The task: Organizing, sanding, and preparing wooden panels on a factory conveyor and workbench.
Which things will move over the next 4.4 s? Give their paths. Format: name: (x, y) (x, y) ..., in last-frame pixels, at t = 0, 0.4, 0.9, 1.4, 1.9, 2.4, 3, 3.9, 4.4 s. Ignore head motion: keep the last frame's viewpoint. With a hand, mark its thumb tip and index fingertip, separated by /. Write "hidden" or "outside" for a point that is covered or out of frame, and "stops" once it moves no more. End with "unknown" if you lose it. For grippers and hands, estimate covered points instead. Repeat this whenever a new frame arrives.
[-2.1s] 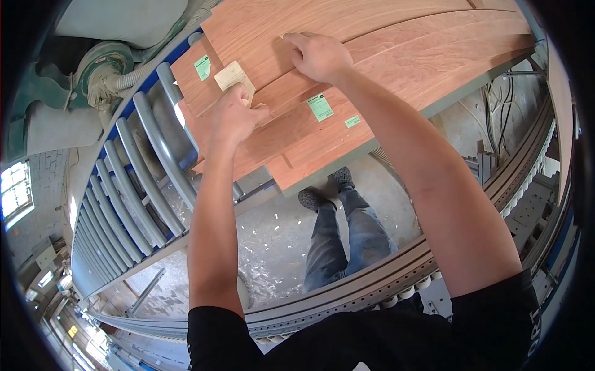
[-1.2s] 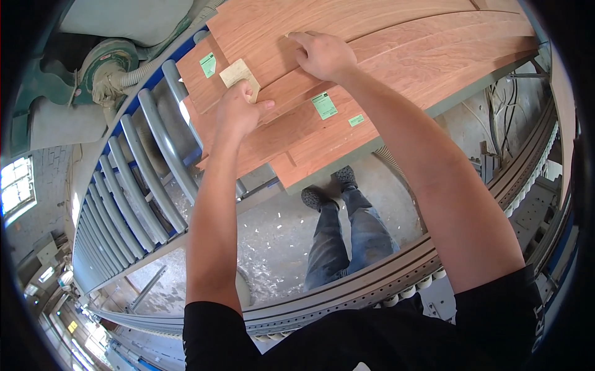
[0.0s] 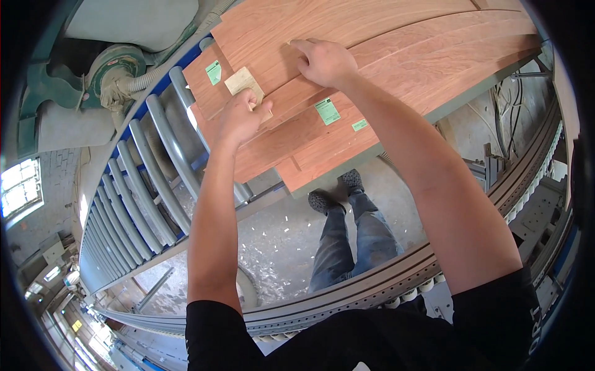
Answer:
trapezoid wooden block: (244, 85) (244, 85) (244, 85) (244, 85) (244, 85) (244, 85) (244, 85) (235, 128) (219, 130)
small folded sandpaper piece: (253, 106) (249, 108) (257, 110) (257, 116) (257, 122) (254, 123) (246, 127) (268, 147) (269, 141)
left hand: (274, 108)/(250, 109) (266, 113)/(246, 113) (268, 113)/(255, 110) (264, 114)/(254, 114) (262, 116)/(249, 128) (250, 124)/(243, 128) (238, 128)/(234, 121) (260, 144)/(259, 129) (259, 137)/(259, 125)
right hand: (305, 60)/(297, 43) (303, 61)/(295, 44) (303, 61)/(295, 44) (304, 61)/(297, 43) (305, 59)/(297, 43) (305, 59)/(298, 45) (300, 60)/(296, 47) (277, 158)/(247, 129) (242, 129)/(228, 81)

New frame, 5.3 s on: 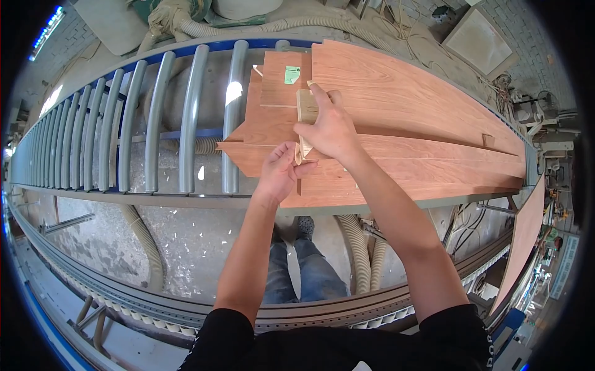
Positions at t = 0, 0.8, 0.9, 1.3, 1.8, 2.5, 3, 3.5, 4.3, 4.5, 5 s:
trapezoid wooden block: (306, 118) (306, 106) (305, 105) (302, 83) (322, 99) (459, 108) (451, 104) stops
long narrow wooden strip: (426, 144) (426, 144) (426, 144) (426, 144) (426, 144) (426, 144) (426, 144) (443, 141) (407, 127) (403, 123) (416, 119)
small folded sandpaper piece: (298, 156) (319, 177) (320, 178) (328, 186) (211, 260) hidden hidden hidden hidden hidden hidden
left hand: (293, 144)/(301, 145) (334, 134)/(338, 133) (333, 134)/(338, 133) (314, 182)/(315, 183) (207, 247)/(214, 255) (264, 317)/(267, 316) (262, 311)/(259, 307) (265, 314)/(263, 310) (266, 316)/(269, 315) (265, 317)/(268, 316) (237, 297)/(235, 292)
right hand: (303, 128)/(316, 85) (301, 114)/(316, 74) (300, 113)/(316, 74) (295, 93)/(310, 54) (319, 110)/(342, 79) (453, 106)/(464, 113) (441, 150)/(447, 136) (437, 155)/(445, 144) (444, 138)/(449, 139) (442, 131)/(450, 134) (432, 141)/(429, 140)

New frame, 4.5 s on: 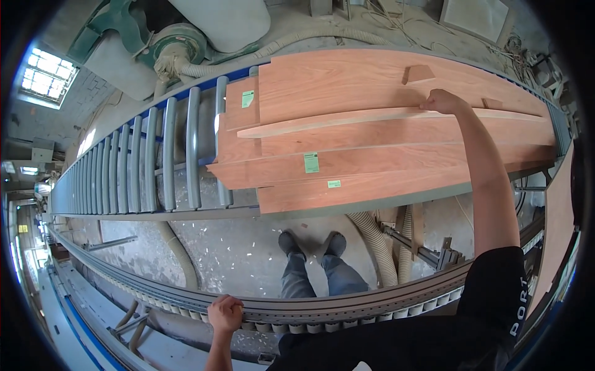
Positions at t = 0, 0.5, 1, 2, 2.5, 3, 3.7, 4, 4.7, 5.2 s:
long narrow wooden strip: (390, 112) (394, 103) (398, 103) (398, 103) (398, 103) (398, 103) (396, 114) (396, 115) (395, 121) (393, 116)
small folded sandpaper piece: hidden hidden (309, 267) (297, 307) (296, 275) (358, 294) (359, 303) stops
left hand: (235, 304)/(239, 305) (227, 290)/(229, 287) (314, 263)/(322, 261) (287, 297)/(301, 301) (291, 271)/(302, 256) (314, 284)/(324, 261) (288, 128)/(296, 121) (289, 131)/(298, 122) (281, 136)/(281, 128) (280, 133)/(279, 124)
right hand: (423, 108)/(435, 109) (377, 119)/(376, 119) (361, 289)/(363, 288) unknown

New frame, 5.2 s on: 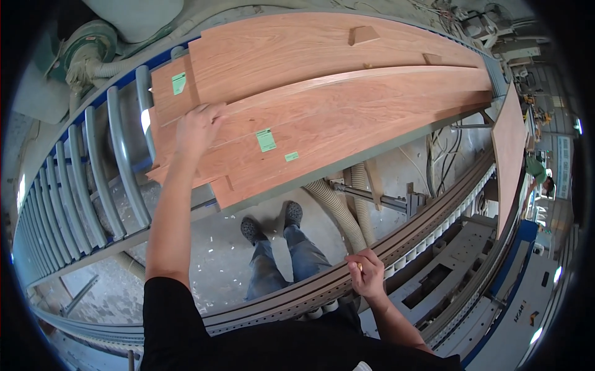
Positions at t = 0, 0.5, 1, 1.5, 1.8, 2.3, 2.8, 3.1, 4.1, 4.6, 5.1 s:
long narrow wooden strip: (337, 78) (335, 78) (336, 76) (328, 69) (326, 67) (312, 70) (321, 63) stops
small folded sandpaper piece: (360, 267) (360, 266) (356, 264) (352, 262) (357, 261) (352, 257) (354, 253) (355, 279) hidden hidden hidden
yellow finger cot: (366, 66) (366, 66) (366, 66) (366, 66) (366, 66) (366, 66) (366, 66) (366, 66) (367, 66) (356, 63) (462, 164)
left hand: (224, 118)/(221, 107) (184, 120)/(183, 122) (179, 125)/(182, 124) (180, 121)/(179, 118) (183, 126)/(181, 119) (222, 122)/(215, 107) (306, 286)/(311, 273) (296, 289)/(300, 276) (353, 64)/(352, 59) (352, 63)/(350, 58) (453, 150)/(456, 150)

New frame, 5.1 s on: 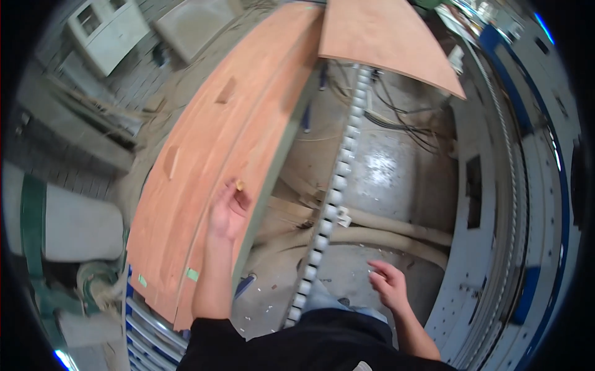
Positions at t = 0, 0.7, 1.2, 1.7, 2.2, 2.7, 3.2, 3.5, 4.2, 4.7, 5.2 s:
small folded sandpaper piece: hidden (464, 335) (461, 347) (456, 351) (442, 361) (422, 364) hidden hidden hidden hidden hidden
yellow finger cot: (239, 185) (462, 312) (464, 331) (463, 334) (446, 351) (431, 358) (431, 349) (427, 348) (421, 345) (416, 343) (409, 343)
left hand: (227, 184)/(232, 178) (454, 308)/(459, 303) (461, 332)/(465, 323) (457, 345)/(466, 329) (442, 354)/(451, 348) (435, 361)/(438, 354) (432, 354)/(435, 343) (431, 347)/(433, 340) (422, 340)/(424, 336) (413, 337)/(414, 332) (411, 335)/(421, 332)
right hand: (372, 275)/(371, 264) (454, 336)/(470, 318) (454, 344)/(470, 336) (450, 355)/(462, 332) (436, 364)/(440, 351) (415, 364)/(429, 355) (414, 357)/(434, 349) (413, 356)/(432, 349) (411, 353)/(424, 346) (411, 356)/(421, 347) (404, 347)/(413, 343)

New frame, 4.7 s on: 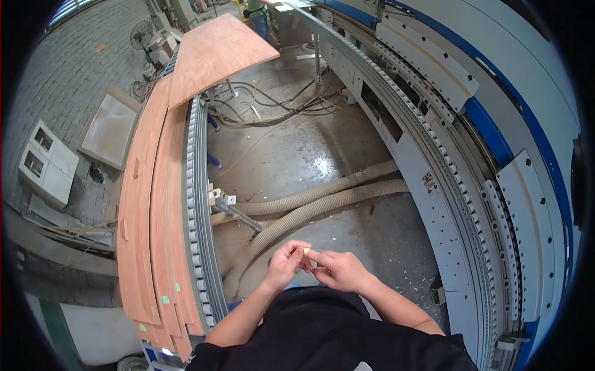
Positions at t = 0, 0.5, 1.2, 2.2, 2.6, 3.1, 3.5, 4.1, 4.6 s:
yellow finger cot: (307, 251) (294, 253) (310, 251) (315, 247) (334, 202) (296, 126) (315, 83) (310, 38) (294, 18)
left hand: (297, 246)/(306, 244) (297, 246)/(319, 241) (295, 244)/(307, 243) (308, 242)/(343, 234) (297, 224)/(324, 217) (290, 155)/(313, 155) (285, 98)/(290, 109) (304, 42)/(310, 44) (290, 16)/(294, 18)
right hand: (318, 269)/(308, 250) (301, 263)/(295, 250) (302, 280)/(303, 246) (313, 267)/(311, 251) (330, 225)/(328, 203) (285, 158)/(295, 124) (309, 95)/(314, 82) (312, 43)/(309, 36) (297, 23)/(292, 15)

